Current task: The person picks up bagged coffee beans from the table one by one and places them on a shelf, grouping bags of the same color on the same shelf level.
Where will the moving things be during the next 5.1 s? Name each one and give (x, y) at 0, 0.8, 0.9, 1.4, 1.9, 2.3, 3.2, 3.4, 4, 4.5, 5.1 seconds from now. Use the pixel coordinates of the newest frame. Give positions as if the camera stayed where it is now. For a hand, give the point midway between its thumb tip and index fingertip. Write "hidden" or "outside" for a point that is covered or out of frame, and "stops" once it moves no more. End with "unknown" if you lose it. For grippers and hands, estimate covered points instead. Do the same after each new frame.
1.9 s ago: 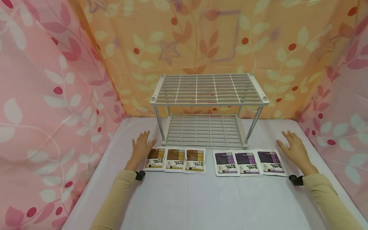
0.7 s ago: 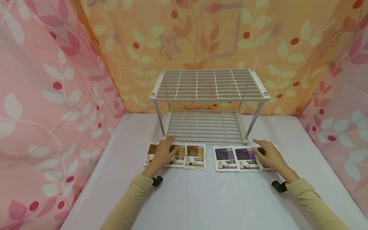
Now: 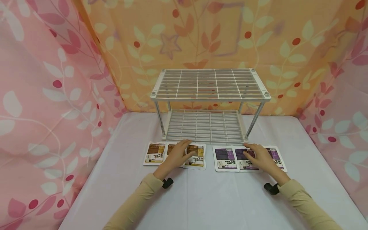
purple and white coffee bag: (226, 158) (226, 158) (226, 158) (226, 158) (226, 159) (224, 158) (221, 154) (220, 153) (216, 147) (213, 143) (207, 136)
left hand: (193, 147) (211, 155) (213, 157) (218, 160) (219, 159) (219, 160) (215, 157) (213, 156) (207, 152) (204, 150) (200, 145)
right hand: (244, 150) (238, 153) (238, 153) (236, 154) (235, 155) (233, 156) (229, 158) (227, 158) (224, 155) (221, 152) (215, 145)

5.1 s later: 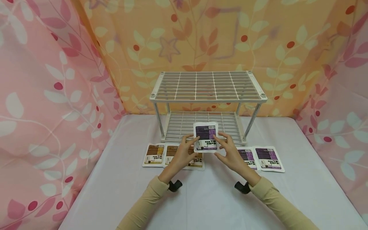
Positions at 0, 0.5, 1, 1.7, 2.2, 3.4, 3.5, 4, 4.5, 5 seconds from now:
purple and white coffee bag: (206, 137) (202, 130) (199, 126) (191, 116) (185, 110) (176, 96) (175, 95) (173, 90) stops
left hand: (198, 145) (194, 140) (189, 135) (180, 128) (174, 121) (162, 106) (161, 104) (162, 99) (163, 96) (164, 96)
right hand: (214, 146) (210, 142) (207, 136) (201, 128) (196, 123) (184, 109) (183, 108) (179, 102) (177, 100) (176, 100)

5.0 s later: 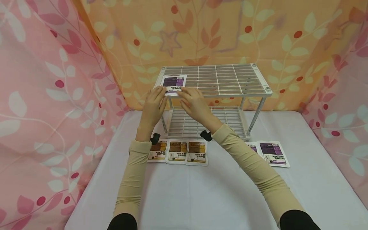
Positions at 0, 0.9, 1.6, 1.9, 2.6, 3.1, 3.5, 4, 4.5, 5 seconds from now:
left hand: (165, 92) (170, 95) (185, 105) (192, 109) (205, 120) (213, 127) (221, 133) (228, 140) (236, 148) (240, 152)
right hand: (177, 96) (184, 98) (201, 104) (208, 107) (220, 118) (229, 123) (234, 128) (243, 134) (253, 140) (259, 144)

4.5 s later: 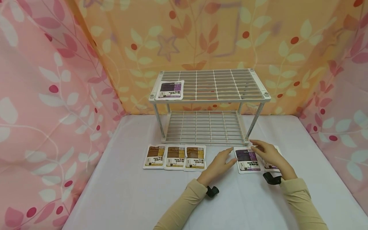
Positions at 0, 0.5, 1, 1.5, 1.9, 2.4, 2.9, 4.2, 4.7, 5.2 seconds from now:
purple and white coffee bag: (248, 160) (248, 159) (248, 159) (247, 159) (246, 159) (241, 153) (235, 146) (226, 141) (219, 140) (215, 138)
left hand: (235, 153) (239, 157) (242, 158) (241, 157) (240, 157) (237, 156) (229, 153) (213, 147) (207, 146) (203, 143)
right hand: (252, 144) (258, 148) (258, 152) (254, 154) (252, 157) (248, 153) (242, 148) (228, 145) (222, 144) (219, 142)

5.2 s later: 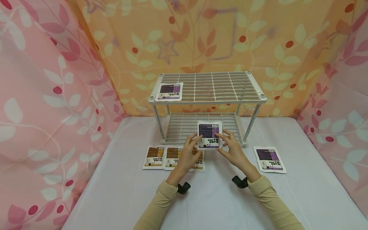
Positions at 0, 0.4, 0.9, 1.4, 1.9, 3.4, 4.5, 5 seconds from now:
purple and white coffee bag: (209, 135) (207, 130) (206, 125) (206, 117) (206, 110) (204, 93) (203, 91) (203, 90)
left hand: (201, 144) (198, 140) (198, 135) (197, 129) (197, 125) (196, 105) (195, 97) (195, 97)
right hand: (216, 142) (214, 138) (215, 133) (215, 127) (214, 123) (211, 104) (210, 97) (210, 96)

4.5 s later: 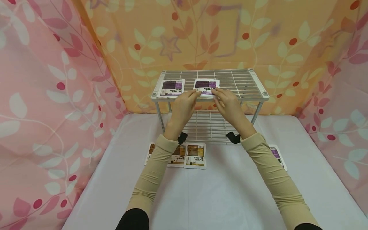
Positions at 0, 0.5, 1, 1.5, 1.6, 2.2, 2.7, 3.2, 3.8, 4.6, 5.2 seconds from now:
left hand: (197, 95) (197, 95) (196, 95) (204, 98) (206, 100) (216, 110) (225, 122) (234, 133) (242, 142) (256, 156) (262, 161)
right hand: (212, 94) (212, 93) (215, 95) (222, 98) (224, 99) (235, 106) (243, 115) (251, 122) (259, 133) (269, 144) (275, 150)

